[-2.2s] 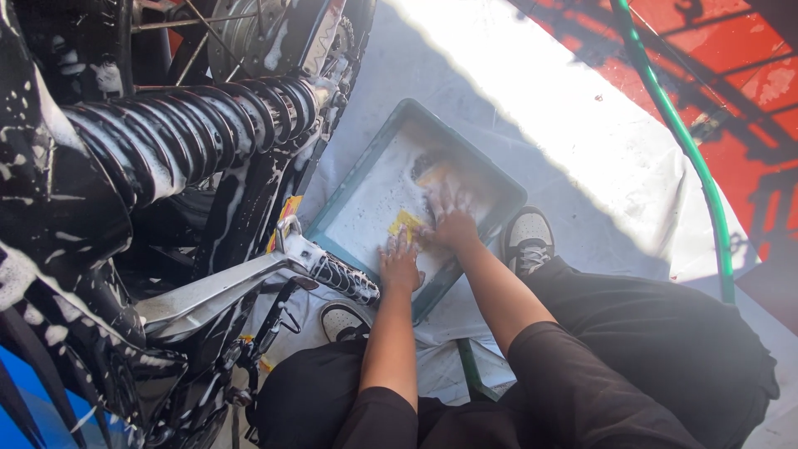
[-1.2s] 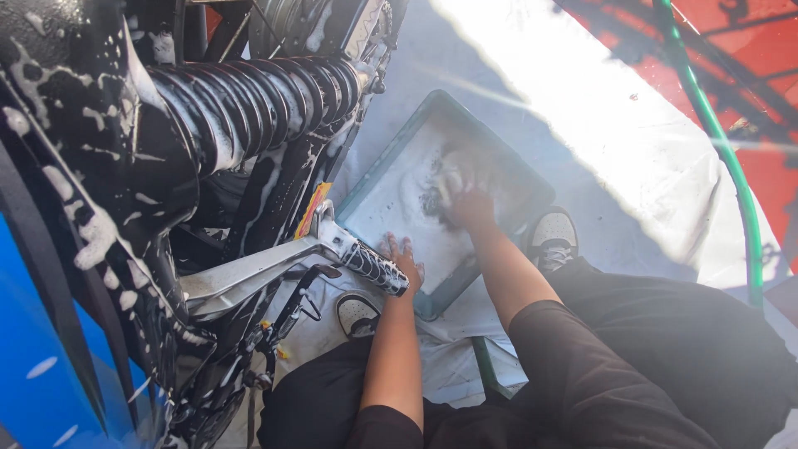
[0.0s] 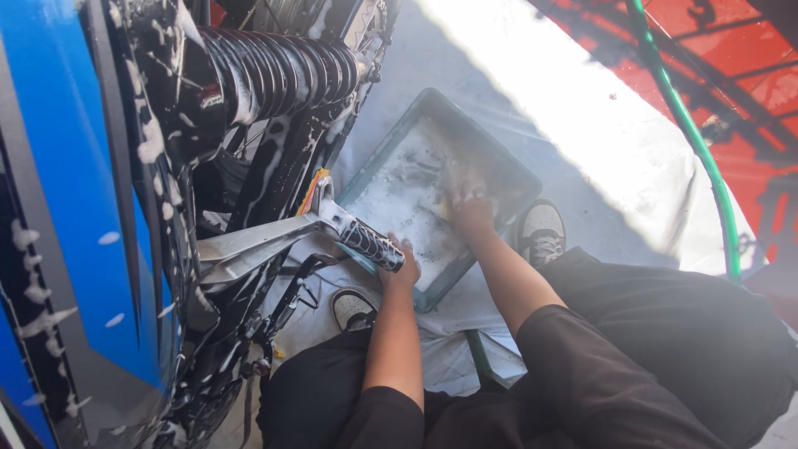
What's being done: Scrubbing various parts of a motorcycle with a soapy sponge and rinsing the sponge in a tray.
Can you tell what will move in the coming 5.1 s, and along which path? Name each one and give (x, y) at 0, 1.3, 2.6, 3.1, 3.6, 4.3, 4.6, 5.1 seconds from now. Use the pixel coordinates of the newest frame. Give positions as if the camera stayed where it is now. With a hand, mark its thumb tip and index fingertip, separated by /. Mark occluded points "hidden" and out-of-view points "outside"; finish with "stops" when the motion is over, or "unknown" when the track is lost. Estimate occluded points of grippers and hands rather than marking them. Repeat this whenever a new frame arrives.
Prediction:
yellow sponge: (439, 210) (418, 224) hidden hidden hidden (400, 228) (397, 223) (383, 221)
flat orange scrub pad: hidden (428, 210) hidden hidden hidden hidden (409, 210) (432, 231)
left hand: (408, 243)/(391, 234) (430, 255)/(401, 221) (424, 261)/(423, 254) (408, 264)/(413, 267) (413, 267)/(420, 265) (412, 246)/(397, 231) (414, 235)/(399, 224) (391, 232)/(383, 233)
right hand: (458, 214)/(455, 188) (416, 255)/(422, 219) (427, 203)/(439, 239) (389, 227)/(405, 227) (409, 202)/(414, 223) (404, 204)/(409, 203) (401, 211)/(407, 207) (439, 219)/(460, 204)

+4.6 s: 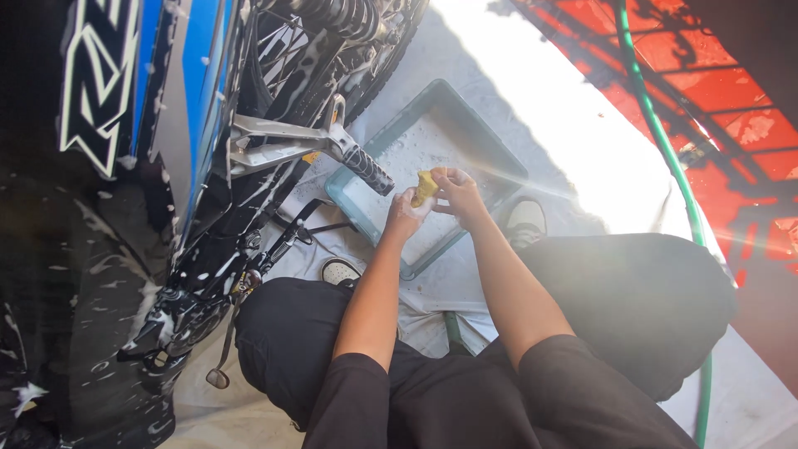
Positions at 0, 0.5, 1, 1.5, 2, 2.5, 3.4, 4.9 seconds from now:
yellow sponge: (424, 188) (405, 196) (420, 204) (433, 206) (425, 192) (437, 77) hidden hidden
flat orange scrub pad: (439, 175) (452, 205) (469, 190) stops
left hand: (438, 204)/(423, 195) (411, 207)/(403, 208) (410, 234)/(405, 201) (409, 232)/(403, 217) (406, 212)/(391, 211) (357, 178)/(334, 140) (322, 101)/(321, 98) (323, 78)/(323, 78)
right hand: (433, 171)/(437, 172) (462, 192)/(482, 183) (444, 201)/(446, 185) (439, 216)/(438, 209) (429, 206)/(431, 191) (458, 97)/(469, 47) outside outside

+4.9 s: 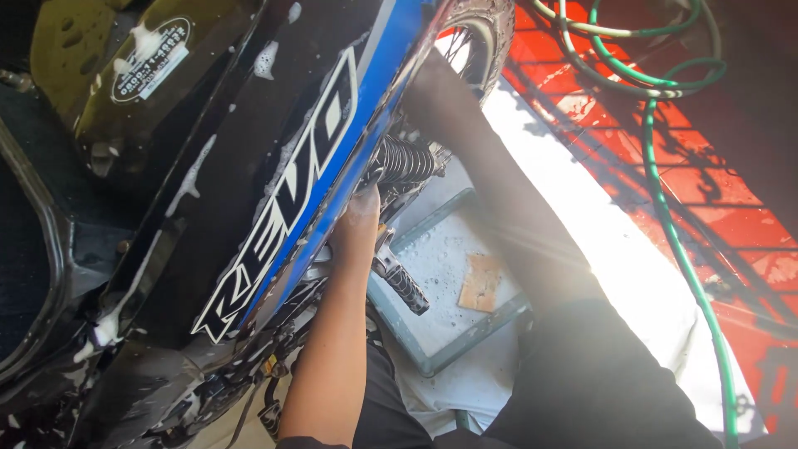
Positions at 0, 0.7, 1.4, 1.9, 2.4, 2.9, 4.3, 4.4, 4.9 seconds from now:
yellow sponge: hidden hidden (438, 30) hidden hidden hidden (430, 68) (455, 31) (447, 38)
right hand: (390, 113)/(383, 99) (412, 91)/(401, 79) (432, 51)/(423, 44) (384, 105)/(371, 103) (390, 101)/(379, 102) (408, 91)/(403, 77) (421, 90)/(407, 72) (436, 64)/(428, 48) (402, 72)/(393, 58)

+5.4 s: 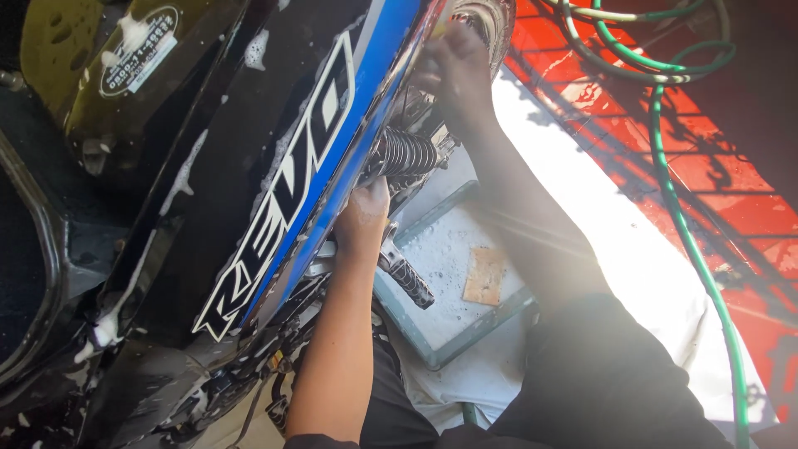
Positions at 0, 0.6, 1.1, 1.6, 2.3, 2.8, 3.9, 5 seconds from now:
yellow sponge: (439, 30) (473, 12) (478, 14) (483, 16) hidden hidden hidden (468, 29)
left hand: (367, 182)/(373, 186) (367, 186)/(372, 185) (371, 198)/(377, 206) (382, 168)/(373, 185) (373, 172)/(377, 187) (373, 171)/(375, 189) (377, 181)/(376, 187) (385, 179)/(384, 197)
right hand: (406, 50)/(403, 48) (445, 9)/outside (468, 10)/(473, 10) (458, 21)/(465, 2) (424, 69)/(395, 55) (448, 7)/outside (447, 21)/outside (452, 32)/(448, 20)

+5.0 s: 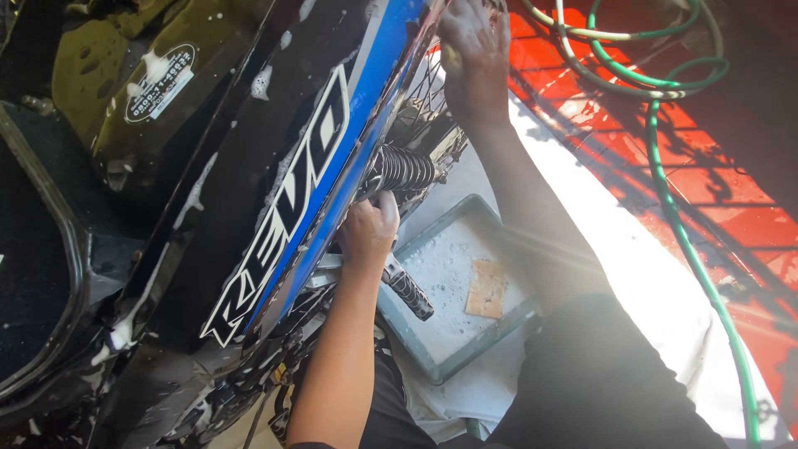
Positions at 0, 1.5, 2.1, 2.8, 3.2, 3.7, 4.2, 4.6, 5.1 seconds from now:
yellow sponge: (450, 52) (494, 203) (475, 294) (439, 307) (447, 296) (463, 277) (486, 255) (417, 253) (409, 229)
left hand: (377, 194)/(377, 211) (447, 264)/(446, 258) (433, 311)/(436, 302) (418, 320)/(423, 314) (418, 316)/(418, 313) (421, 325)/(411, 308) (433, 298)/(420, 287) (442, 282)/(417, 266) (406, 275)/(398, 254)
right hand: (435, 56)/(431, 45) (513, 211)/(494, 179) (479, 290)/(490, 280) (447, 313)/(445, 302) (435, 313)/(434, 304) (474, 287)/(468, 274) (494, 269)/(505, 256) (412, 262)/(416, 233) (413, 245)/(408, 225)

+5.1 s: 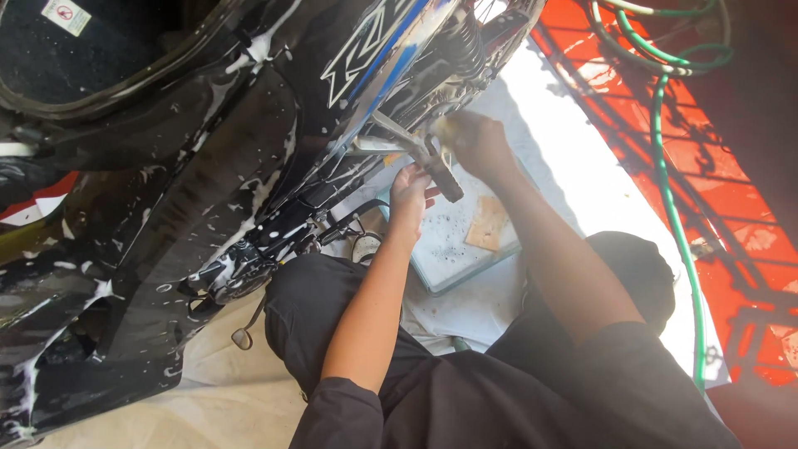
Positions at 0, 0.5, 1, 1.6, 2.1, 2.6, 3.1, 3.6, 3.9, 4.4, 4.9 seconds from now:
yellow sponge: (446, 130) (432, 152) (447, 146) (428, 155) (440, 164) (500, 139) (476, 125) (465, 123) (461, 122) (484, 103) (475, 135)
black folding passenger footpeg: (443, 178) (443, 178) (443, 178) hidden hidden (451, 138) (447, 120) (447, 116) (445, 112) (447, 116) (450, 145)
left hand: (431, 180)/(424, 165) (426, 169)/(420, 161) (442, 177)/(434, 167) (431, 169)/(435, 168) (430, 169)/(444, 188) (465, 189)/(463, 167) (443, 165)/(437, 153) (436, 140)/(430, 122) (445, 135)/(443, 103) (447, 136)/(446, 108) (458, 168)/(461, 146)
right hand: (447, 144)/(445, 127) (453, 172)/(435, 147) (450, 169)/(446, 165) (432, 170)/(440, 153) (450, 178)/(441, 161) (510, 157)/(506, 139) (480, 141)/(480, 122) (466, 136)/(457, 117) (466, 134)/(453, 116) (492, 116)/(493, 95) (483, 153)/(474, 139)

